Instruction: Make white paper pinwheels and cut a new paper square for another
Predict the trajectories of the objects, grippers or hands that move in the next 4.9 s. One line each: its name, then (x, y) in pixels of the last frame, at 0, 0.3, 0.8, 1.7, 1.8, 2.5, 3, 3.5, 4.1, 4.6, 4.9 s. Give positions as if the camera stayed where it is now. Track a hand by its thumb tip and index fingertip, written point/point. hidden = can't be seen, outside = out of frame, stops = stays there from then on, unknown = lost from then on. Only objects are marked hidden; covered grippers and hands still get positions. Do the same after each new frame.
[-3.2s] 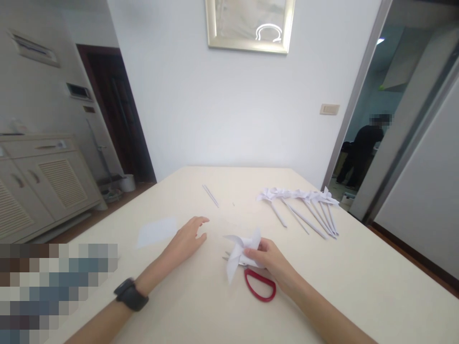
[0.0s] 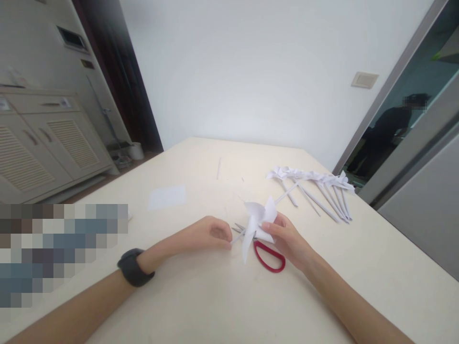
white paper pinwheel head: (259, 223) (261, 218) (267, 213) (250, 249) (248, 253) (263, 225) (257, 231) (255, 234) (256, 233) (251, 234) (250, 226)
rolled white paper stick: (276, 202) (263, 217) (249, 236) (266, 267) (260, 273) (226, 287) (222, 293) stops
left hand: (232, 248)/(231, 247) (230, 250)/(229, 249) (229, 272)/(228, 271) (239, 240)/(247, 235) (238, 230)/(246, 229) (245, 246)/(241, 256) (249, 259)/(245, 267) (249, 261)/(246, 268) (249, 264)/(244, 271) (250, 259)/(245, 271) (250, 253)/(251, 262)
right hand: (264, 224)/(256, 217) (266, 219)/(258, 207) (271, 216)/(263, 202) (256, 249)/(248, 237) (253, 256)/(245, 243) (264, 228)/(259, 227) (259, 233)/(253, 236) (258, 236)/(251, 237) (257, 236)/(245, 233) (254, 236)/(244, 238) (257, 229)/(254, 242)

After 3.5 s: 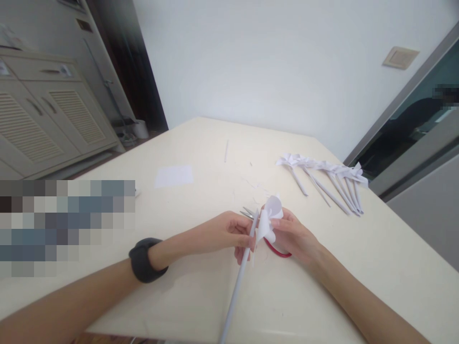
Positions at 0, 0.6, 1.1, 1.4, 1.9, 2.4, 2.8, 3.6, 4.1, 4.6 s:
white paper pinwheel head: (268, 219) (269, 218) (263, 218) (262, 211) (266, 205) stops
right hand: (271, 221)/(264, 222) (270, 221)/(257, 217) (267, 221)/(255, 222) (269, 214)/(266, 227) (275, 206)/(268, 205) (274, 207)/(271, 210) stops

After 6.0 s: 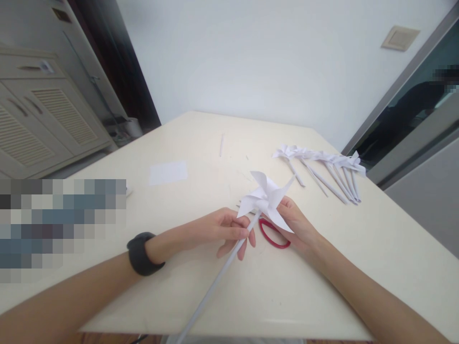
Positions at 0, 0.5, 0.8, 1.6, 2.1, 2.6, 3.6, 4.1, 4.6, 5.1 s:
white paper pinwheel head: (266, 201) (267, 200) (270, 199) (274, 195) (275, 194) (270, 182) (220, 136) (256, 133) (265, 151) (272, 153)
rolled white paper stick: (221, 275) (216, 274) (218, 273) (229, 273) (230, 273) (233, 268) (241, 211) (274, 177) (284, 173) (286, 174)
left hand: (252, 233)/(253, 248) (252, 230)/(254, 245) (252, 233)/(254, 246) (251, 250)/(251, 262) (249, 251)/(251, 263) (252, 241)/(251, 252) (238, 192)/(243, 197) (246, 201)/(248, 212) (251, 214)/(251, 228) (249, 217)/(249, 232)
right hand: (266, 202)/(258, 204) (265, 205)/(259, 205) (267, 203)/(263, 203) (271, 204)/(269, 201) (272, 202)/(269, 201) (273, 198)/(271, 205) (244, 232)/(246, 232) (279, 191)/(275, 197) (298, 189)/(295, 193) (302, 195)/(299, 193)

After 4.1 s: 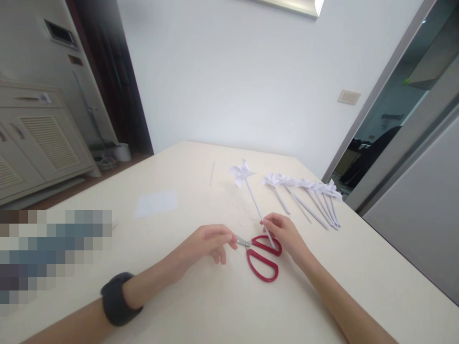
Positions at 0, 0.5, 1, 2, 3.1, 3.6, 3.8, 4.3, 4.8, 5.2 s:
white paper pinwheel head: (242, 173) (252, 184) (257, 186) stops
rolled white paper stick: (258, 211) (269, 204) stops
white paper square: (156, 203) (156, 203) (156, 203) (156, 203) (180, 206) (183, 206) (185, 207) (220, 233) (227, 247) (228, 252)
left hand: (234, 233)/(236, 245) (239, 246)/(239, 262) (237, 250)/(238, 266) (209, 221)/(213, 222) (177, 211)/(183, 203) (177, 210)/(185, 206) (179, 210)/(186, 208) (215, 217)/(221, 210) (226, 229)/(230, 223) (230, 234)/(232, 228)
right hand: (266, 221)/(263, 226) (285, 217)/(282, 221) (288, 223)/(286, 221) (275, 225)/(272, 229) (270, 229)/(268, 236) (270, 229)/(268, 236) (270, 229)/(268, 237) (261, 229)/(257, 232) (257, 234)/(257, 245) (256, 234)/(254, 241)

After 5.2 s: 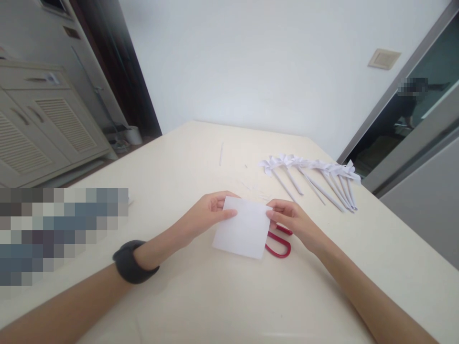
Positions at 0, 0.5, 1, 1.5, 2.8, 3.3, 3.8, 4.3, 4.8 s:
white paper square: (242, 227) (243, 229) (242, 229) (242, 229) (243, 226) (250, 211) (254, 205) (256, 205) (257, 208)
left hand: (242, 211)/(244, 206) (241, 213)/(245, 202) (241, 212)/(245, 202) (240, 213)/(244, 202) (240, 209)/(243, 199) (242, 205)/(243, 193) (246, 217)/(249, 209) (247, 217)/(253, 213) (246, 217)/(253, 217)
right hand: (269, 212)/(266, 219) (269, 212)/(266, 219) (269, 213)/(267, 220) (268, 212)/(267, 220) (268, 213)/(264, 217) (271, 208)/(262, 211) (273, 205)/(263, 202) (270, 209)/(260, 195) (269, 212)/(260, 200)

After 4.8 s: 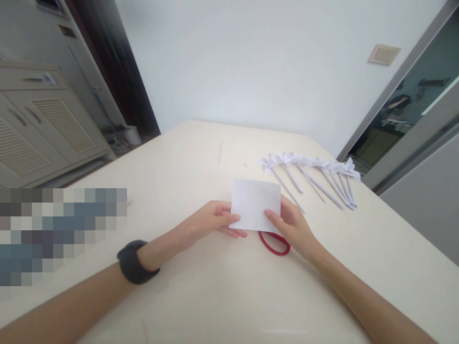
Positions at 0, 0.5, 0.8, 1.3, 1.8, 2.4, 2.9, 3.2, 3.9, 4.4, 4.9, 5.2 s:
white paper square: (255, 205) (247, 211) (247, 212) (246, 212) (245, 212) (244, 212) (244, 211) (245, 211) (244, 211) (244, 211) (243, 217) (248, 219)
left hand: (245, 215)/(252, 215) (247, 217)/(253, 219) (248, 217)/(253, 220) (249, 218)/(255, 219) (243, 220)/(252, 221) (242, 233)/(253, 225) (242, 234)/(253, 224) (243, 229)/(251, 222) (243, 229)/(253, 222) (243, 229)/(252, 223) (242, 234)/(251, 225) (245, 238)/(253, 217)
right hand: (268, 210)/(258, 198) (271, 220)/(253, 193) (268, 222)/(246, 199) (269, 224)/(239, 211) (256, 233)/(236, 210) (248, 241)/(234, 212) (249, 239)/(236, 211) (249, 240)/(235, 211) (249, 240)/(235, 211) (249, 240)/(235, 211) (247, 240)/(239, 205) (249, 233)/(252, 201)

